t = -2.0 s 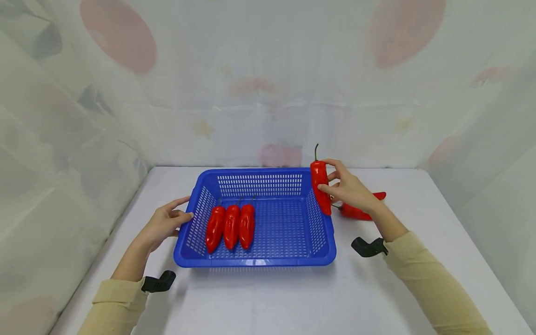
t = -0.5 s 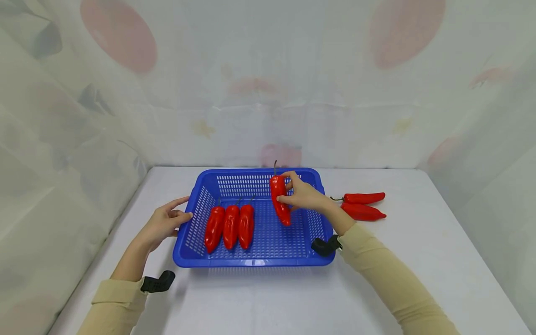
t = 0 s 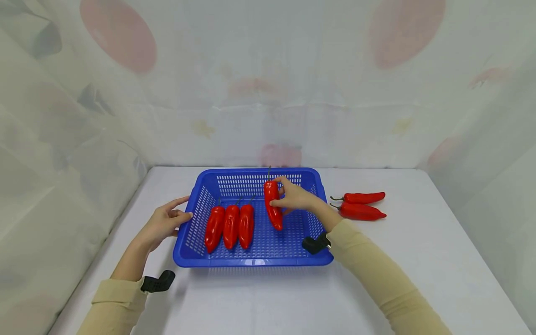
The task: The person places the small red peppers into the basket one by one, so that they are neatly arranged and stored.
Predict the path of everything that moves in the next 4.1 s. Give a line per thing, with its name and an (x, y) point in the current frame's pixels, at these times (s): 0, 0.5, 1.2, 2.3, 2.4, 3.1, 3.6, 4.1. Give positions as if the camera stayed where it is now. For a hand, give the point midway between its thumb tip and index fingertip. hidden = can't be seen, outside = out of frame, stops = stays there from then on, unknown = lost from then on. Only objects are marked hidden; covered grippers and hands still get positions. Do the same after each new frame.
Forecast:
red pepper: (273, 205) (268, 212) (266, 219) (261, 227) stops
right hand: (266, 194) (262, 201) (259, 206) (255, 215) (255, 214) (255, 213) (258, 206) (257, 199)

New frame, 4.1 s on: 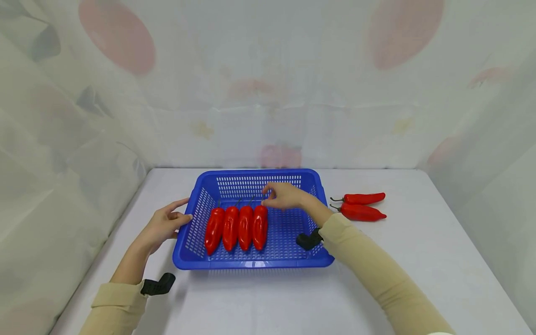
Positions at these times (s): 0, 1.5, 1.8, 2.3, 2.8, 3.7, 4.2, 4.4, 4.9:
right hand: (257, 200) (312, 183) (327, 186) (343, 193) (352, 200) (357, 206) (357, 210) stops

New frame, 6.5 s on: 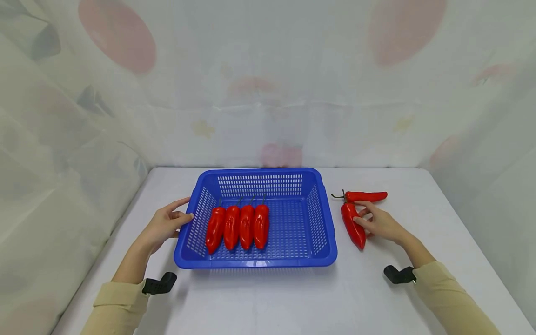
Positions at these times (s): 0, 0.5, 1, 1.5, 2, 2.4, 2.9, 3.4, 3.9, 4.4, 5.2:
red pepper: (353, 224) (353, 225) (352, 225) (352, 221) (351, 211) (347, 201) (340, 188) (327, 184) (311, 185) (297, 191) (283, 206)
right hand: (350, 214) (346, 213) (346, 214) (346, 209) (344, 198) (341, 188) (334, 175) (321, 169) (304, 171) (290, 177) (276, 193)

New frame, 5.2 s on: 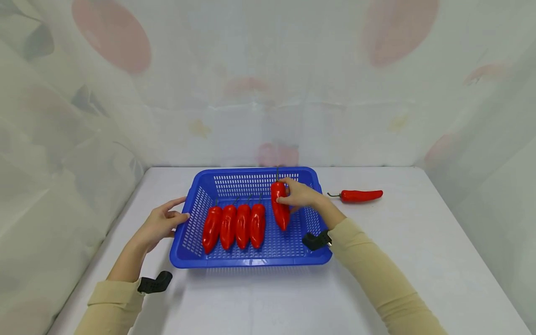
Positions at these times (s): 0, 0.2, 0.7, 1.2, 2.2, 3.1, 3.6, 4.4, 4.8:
red pepper: (280, 206) (279, 209) (277, 214) (280, 216) (274, 221) (273, 226) stops
right hand: (272, 192) (271, 195) (270, 200) (273, 204) (269, 209) (267, 213) (268, 213) (270, 209) (269, 197)

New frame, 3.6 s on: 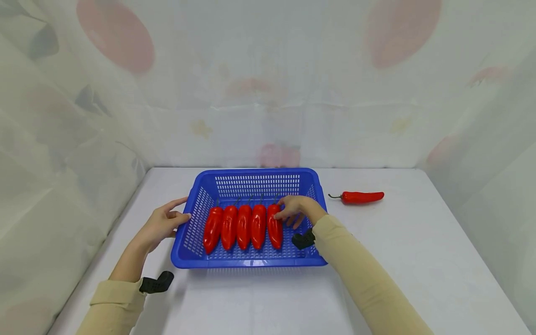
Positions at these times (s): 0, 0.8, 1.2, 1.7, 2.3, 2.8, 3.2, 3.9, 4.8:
right hand: (269, 213) (271, 209) (270, 198) (276, 185) (293, 173) (318, 170) (337, 173) (351, 181) (354, 194)

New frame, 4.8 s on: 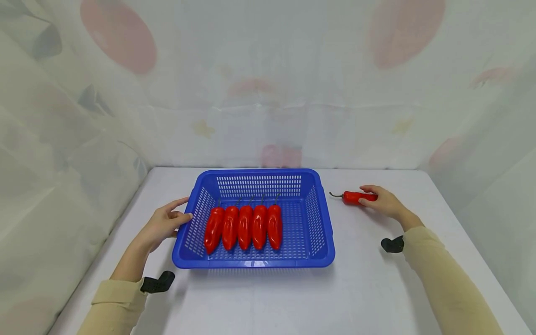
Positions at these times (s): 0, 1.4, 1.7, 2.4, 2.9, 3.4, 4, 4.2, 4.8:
red pepper: (362, 198) (359, 191) (356, 185) (349, 183) (337, 179) (321, 179) (304, 185) (301, 190) (291, 201)
right hand: (356, 195) (353, 191) (351, 187) (341, 173) (331, 166) (314, 165) (296, 172) (292, 177) (282, 187)

